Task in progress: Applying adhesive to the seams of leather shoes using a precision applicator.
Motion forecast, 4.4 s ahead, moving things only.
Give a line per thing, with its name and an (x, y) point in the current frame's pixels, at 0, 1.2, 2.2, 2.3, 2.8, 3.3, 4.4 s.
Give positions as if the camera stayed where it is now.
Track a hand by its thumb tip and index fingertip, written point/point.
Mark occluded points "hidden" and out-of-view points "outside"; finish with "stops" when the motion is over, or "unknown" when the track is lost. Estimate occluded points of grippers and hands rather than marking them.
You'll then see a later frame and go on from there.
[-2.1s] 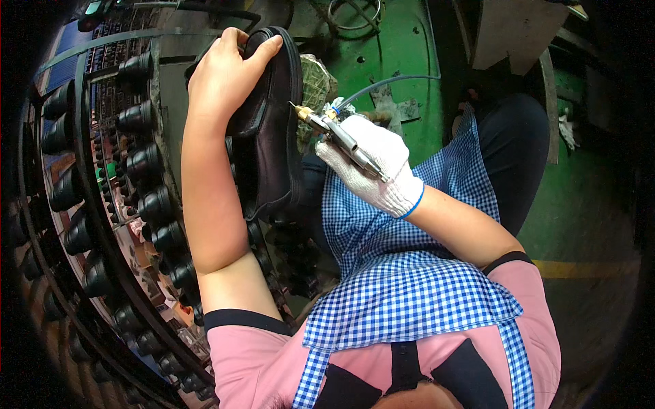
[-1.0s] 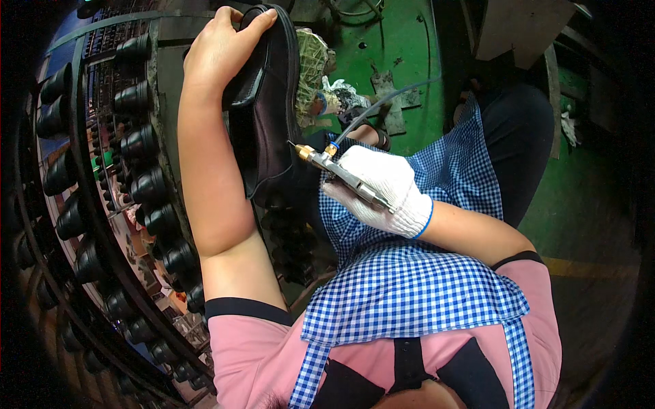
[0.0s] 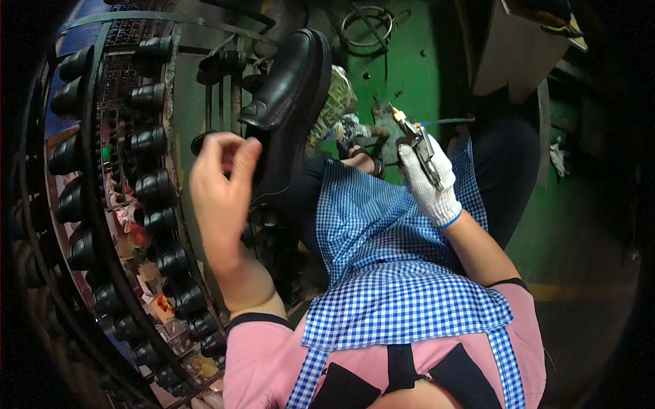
metal adhesive applicator gun: (420, 145) (384, 156) (409, 176) (411, 183) (439, 159) (416, 166) (388, 142)
black leather shoe: (285, 110) (289, 153) (291, 151) (291, 151) (298, 147) (245, 175) (214, 104)
left hand: (255, 142)/(240, 145) (258, 171)/(263, 154) (261, 168)/(265, 153) (260, 168)/(264, 152) (263, 178)/(270, 167) (223, 196)/(232, 188) (244, 136)/(230, 139)
right hand: (402, 150)/(402, 138) (368, 162)/(373, 157) (389, 187)/(386, 175) (393, 197)/(391, 190) (420, 169)/(410, 150) (396, 178)/(392, 157) (368, 156)/(367, 126)

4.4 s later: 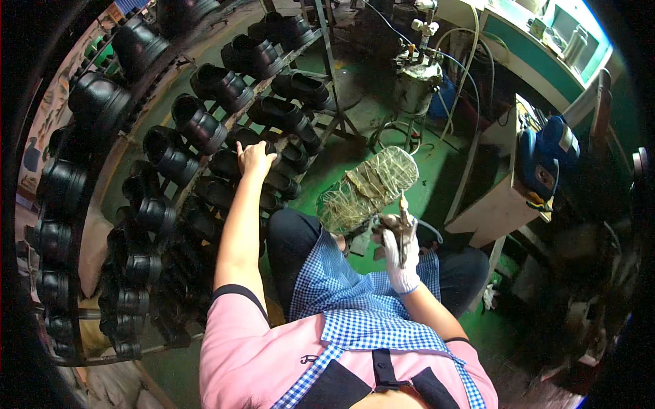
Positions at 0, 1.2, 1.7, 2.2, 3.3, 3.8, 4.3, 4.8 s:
metal adhesive applicator gun: (403, 231) (380, 230) (412, 259) (408, 262) (419, 266) (434, 226) (411, 192) (396, 209)
black leather shoe: (249, 141) (379, 187) (384, 188) (380, 191) (394, 194) (409, 190) (351, 184) (342, 182)
left hand: (276, 155)/(262, 148) (350, 248)/(372, 230) (352, 248)/(379, 236) (348, 241)/(378, 235) (377, 230)/(412, 214) (417, 184)/(419, 157) (401, 143)/(379, 116) (394, 136)/(368, 109)
right hand: (384, 233)/(394, 214) (373, 230)/(375, 226) (402, 262)/(397, 248) (393, 263)/(393, 253) (402, 269)/(409, 266) (421, 225)/(422, 222) (401, 188)/(398, 196) (383, 208)/(392, 201)

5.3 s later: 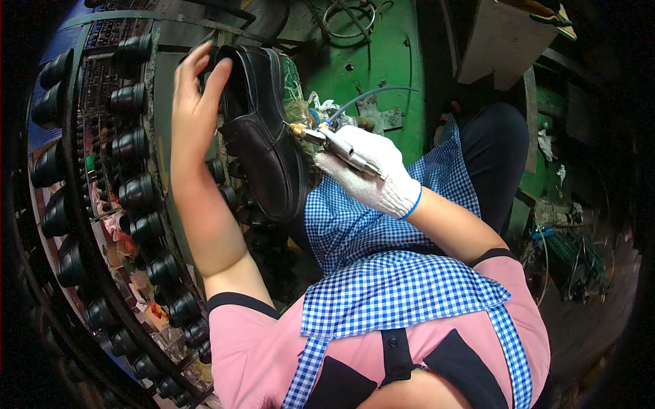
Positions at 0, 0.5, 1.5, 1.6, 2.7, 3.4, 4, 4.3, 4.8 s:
metal adhesive applicator gun: (338, 146) (345, 157) (405, 195) (406, 194) (363, 85) (345, 120) (346, 143) (347, 174) (349, 210)
black leather shoe: (262, 133) (262, 132) (276, 132) (277, 129) (283, 115) (264, 135) (266, 134) (267, 134) (260, 132)
left hand: (224, 66)/(205, 50) (256, 217)/(253, 185) (306, 196)/(329, 142) (308, 194)/(330, 138) (305, 56)/(270, 41) (277, 45)/(241, 42) (270, 40)/(232, 43) (269, 40)/(231, 46) (258, 37)/(224, 45)
right hand: (320, 162)/(326, 148) (324, 169)/(332, 160) (384, 215)/(396, 200) (386, 213)/(397, 199) (334, 97)/(342, 86) (327, 128)/(335, 120) (327, 154)/(336, 145) (330, 183)/(335, 171) (338, 219)/(346, 209)

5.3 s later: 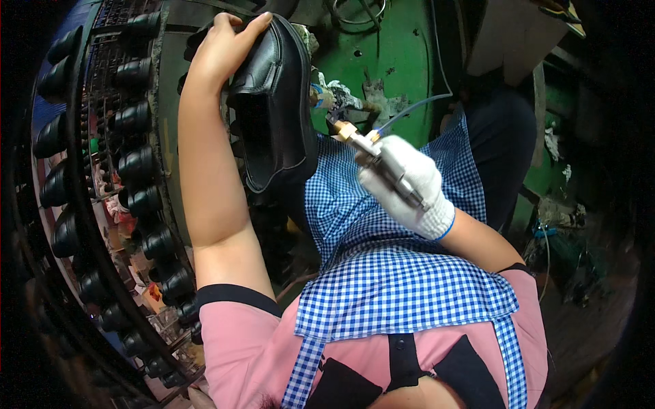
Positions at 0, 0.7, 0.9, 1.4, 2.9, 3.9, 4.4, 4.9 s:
metal adhesive applicator gun: (381, 158) (379, 95) (368, 111) (387, 102) (334, 101) (381, 133) (411, 151) (402, 149)
black leather shoe: (274, 104) (240, 152) (207, 136) (203, 106) hidden (208, 106) stops
black leather shoe: (197, 151) (197, 151) (197, 151) (197, 151) (295, 91) (293, 85) (290, 91) (295, 91)
left hand: (266, 21)/(231, 25) (262, 215)/(248, 206) (246, 153)/(231, 159) (220, 103)/(193, 107) (297, 162)/(283, 152) (304, 173)/(317, 149) (299, 178)/(327, 157) (298, 178)/(322, 153)
right hand: (360, 177)/(366, 159) (361, 104)/(360, 91) (353, 119)/(350, 74) (366, 117)/(373, 69) (318, 117)/(325, 70) (369, 142)/(367, 124) (394, 166)/(384, 149) (382, 169)/(380, 149)

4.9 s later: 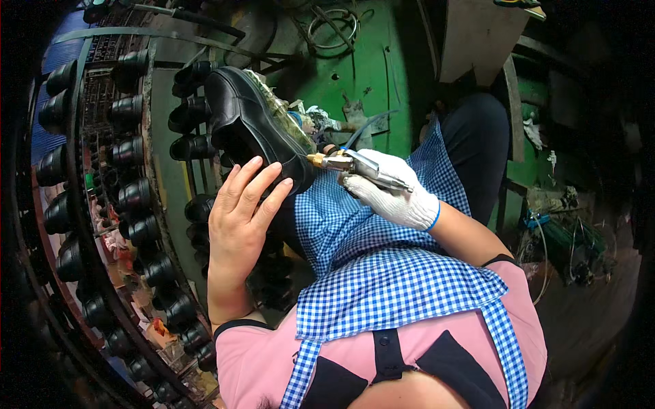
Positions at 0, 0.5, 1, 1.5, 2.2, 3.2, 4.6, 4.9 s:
metal adhesive applicator gun: (360, 167) (361, 176) (376, 171) (384, 130) (313, 98) (327, 154) (378, 124) (332, 91)
black leather shoe: (256, 129) (260, 128) (267, 123) (295, 94) (250, 126) (248, 136) (302, 90) (248, 119)
left hand: (269, 205)/(286, 181) (272, 200)/(290, 177) (278, 181)/(300, 151) (294, 118)/(298, 70) (252, 55)/(220, 50) (248, 211)/(226, 185) (299, 100)/(296, 62) (269, 62)/(247, 48)
right hand: (343, 188)/(341, 170) (342, 194)/(351, 184) (355, 191)/(365, 179) (357, 145)/(361, 135) (292, 110)/(299, 104) (312, 169)/(320, 158) (353, 136)/(359, 125) (308, 102)/(312, 93)

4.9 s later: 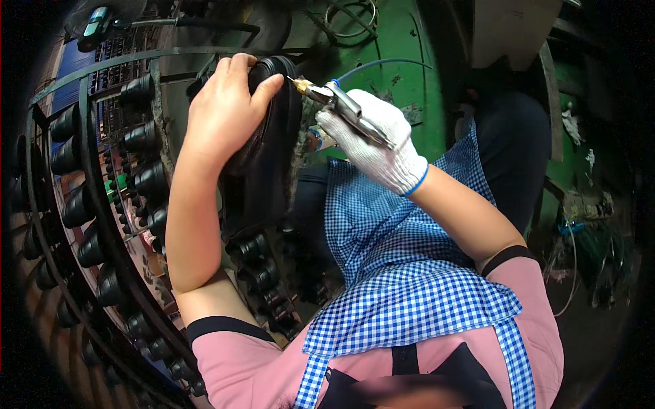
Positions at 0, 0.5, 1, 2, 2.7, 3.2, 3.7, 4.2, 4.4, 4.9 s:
metal adhesive applicator gun: (346, 107) (324, 144) (327, 178) (358, 219) (371, 130) (374, 126) (372, 123) (376, 125) (380, 131) (390, 159)
black leather shoe: (261, 145) (256, 157) (257, 159) (263, 155) (262, 197) (219, 185) (226, 184) stops
black leather shoe: (231, 215) (231, 215) (231, 215) (231, 215) (231, 215) (231, 215) (235, 216) (220, 206) (245, 180) (260, 173)
left hand: (274, 78)/(249, 64) (253, 75)/(226, 81) (244, 76)/(221, 83) (241, 76)/(218, 82) (309, 256)/(288, 246) (244, 178)/(240, 184) (262, 198)/(255, 204) (312, 236)/(292, 232) (328, 223)/(312, 216) (298, 229)/(311, 205)
right hand: (321, 123)/(325, 110) (307, 160)/(308, 141) (312, 189)/(319, 176) (346, 229)/(348, 218) (354, 140)/(352, 110) (358, 140)/(348, 95) (354, 141)/(352, 92) (358, 144)/(360, 101) (372, 139)/(368, 115) (374, 176)/(368, 162)

